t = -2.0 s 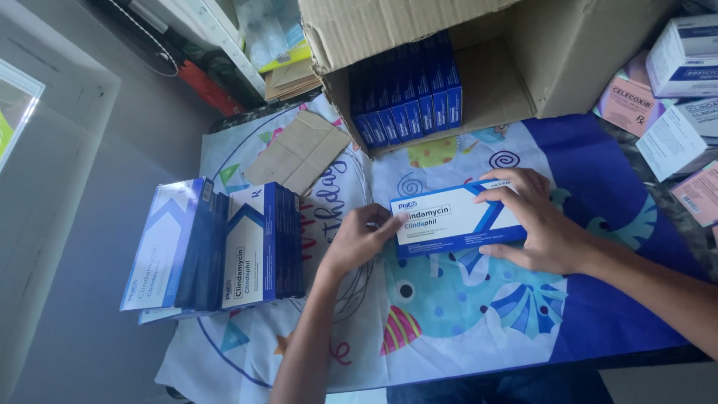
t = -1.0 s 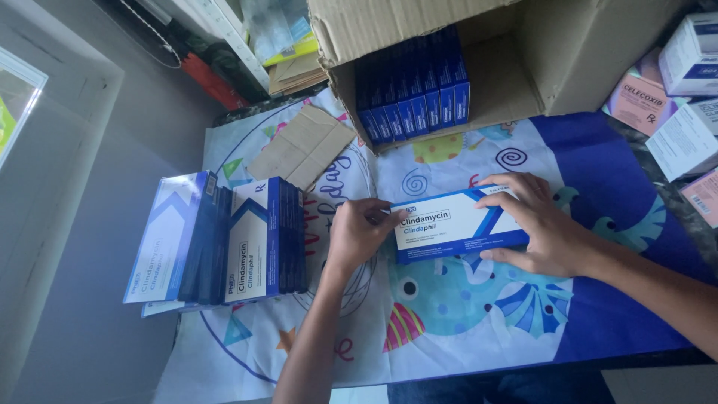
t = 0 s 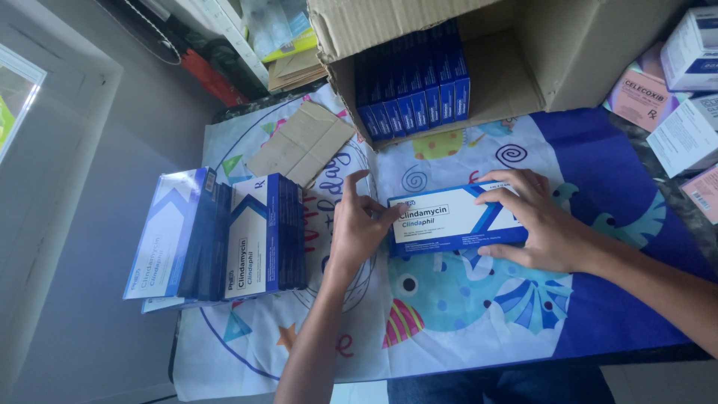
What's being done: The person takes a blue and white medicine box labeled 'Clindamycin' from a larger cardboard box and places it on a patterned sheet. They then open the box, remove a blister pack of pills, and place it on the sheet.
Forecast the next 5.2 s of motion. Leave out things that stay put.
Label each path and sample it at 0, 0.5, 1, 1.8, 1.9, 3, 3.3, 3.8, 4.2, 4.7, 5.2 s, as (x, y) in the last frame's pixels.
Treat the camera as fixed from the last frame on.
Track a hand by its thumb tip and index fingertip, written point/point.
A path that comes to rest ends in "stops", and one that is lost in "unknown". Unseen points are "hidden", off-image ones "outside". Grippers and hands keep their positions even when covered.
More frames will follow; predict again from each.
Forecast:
left hand: (405, 209)/(365, 173) (405, 209)/(371, 182) (398, 208)/(384, 205) (388, 210)/(381, 195) (388, 209)/(381, 193) (424, 212)/(394, 189) (420, 207)/(393, 190) (380, 221)/(391, 194) (386, 223)/(392, 194) (384, 216)/(390, 192) (381, 214)/(384, 200)

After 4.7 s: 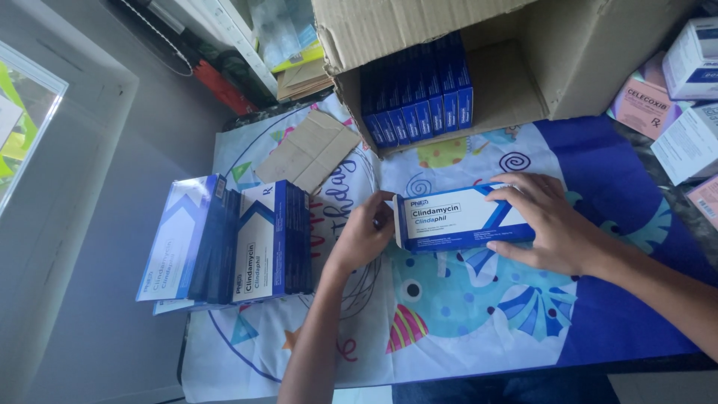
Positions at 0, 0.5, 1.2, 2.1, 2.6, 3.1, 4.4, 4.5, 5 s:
folded white paper leaflet: hidden hidden (378, 217) (367, 219) (335, 223) stops
left hand: (390, 221)/(396, 197) (387, 219)/(390, 205) (364, 208)/(354, 210) (356, 203)/(345, 194) (388, 221)/(394, 208) (392, 219)/(399, 204) (397, 224)/(404, 212) stops

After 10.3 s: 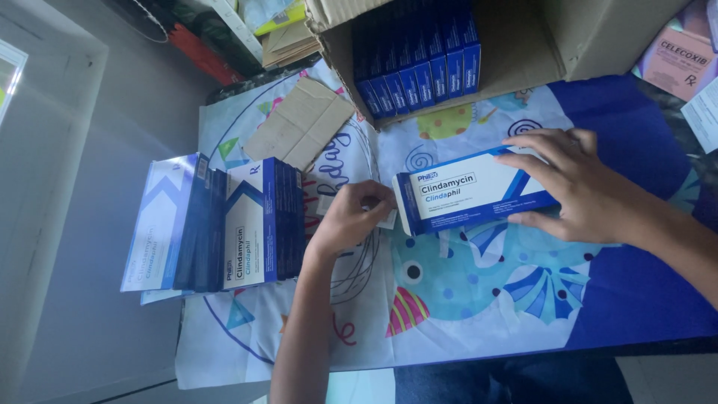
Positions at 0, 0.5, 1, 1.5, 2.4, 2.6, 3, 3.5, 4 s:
blue and white Clindamycin box: (482, 189) (485, 188) (487, 188) (489, 187) (496, 187) stops
clear blister tray of ampoules: hidden hidden hidden hidden (406, 218) (402, 215) (403, 214) (397, 210) (389, 208)
left hand: (391, 203)/(393, 199) (404, 210)/(391, 177) (427, 248)/(414, 163) (418, 246)/(408, 162) (435, 245)/(418, 157) (423, 244)/(408, 153) (429, 250)/(419, 159) (408, 246)/(406, 155) (389, 244)/(394, 155)
right hand: (511, 227)/(498, 157) (508, 235)/(494, 162) (500, 228)/(484, 175) (504, 225)/(483, 174) (492, 258)/(464, 204) stops

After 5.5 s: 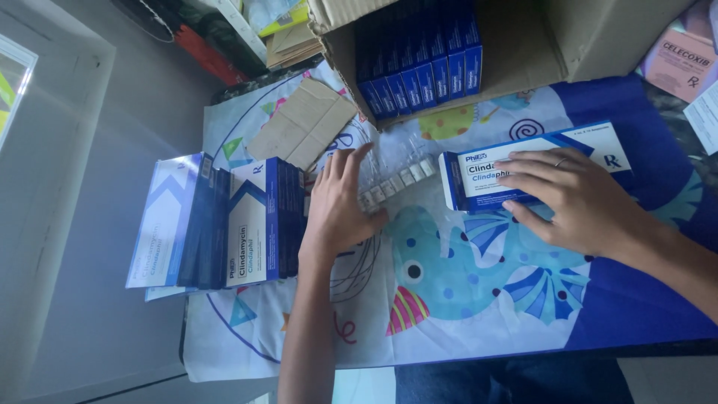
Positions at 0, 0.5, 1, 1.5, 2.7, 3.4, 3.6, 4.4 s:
blue and white Clindamycin box: (536, 167) (522, 183) (506, 186) (497, 188) (464, 202) stops
clear blister tray of ampoules: (387, 172) (383, 165) (415, 162) (426, 173) (449, 198) (449, 201) stops
left hand: (382, 216)/(368, 145) (382, 198)/(355, 135) (409, 199)/(388, 145) (417, 208)/(406, 159) (437, 232)/(440, 178) (415, 244)/(410, 174) (417, 242)/(413, 176) (415, 246)/(395, 174)
right hand: (512, 209)/(507, 183) (506, 236)/(485, 199) (508, 232)/(494, 194) (527, 193)/(543, 160) (505, 226)/(503, 157) (503, 233)/(500, 159) (503, 237)/(501, 161) (503, 235)/(496, 163)

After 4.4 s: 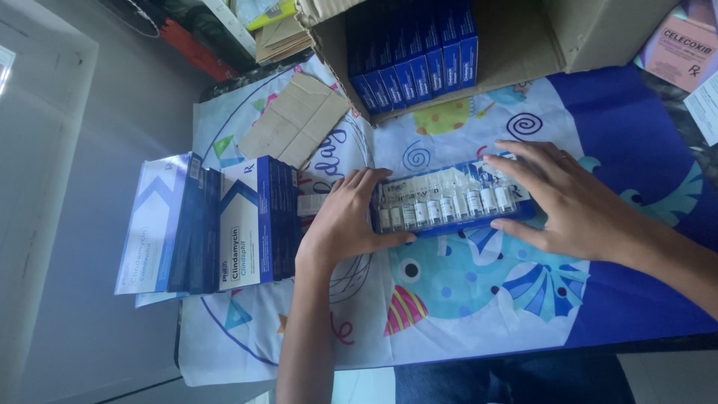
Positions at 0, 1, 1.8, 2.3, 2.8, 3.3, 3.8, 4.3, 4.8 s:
left hand: (407, 244)/(384, 171) (429, 241)/(404, 152) (470, 235)/(499, 205) (451, 241)/(494, 208) (453, 234)/(500, 209) (450, 234)/(489, 208) (451, 234)/(501, 209) stops
right hand: (496, 231)/(486, 158) (500, 233)/(491, 154) (495, 234)/(492, 171) (501, 227)/(488, 176) (501, 228)/(488, 182) (500, 230)/(490, 179) (500, 229)/(493, 185) stops

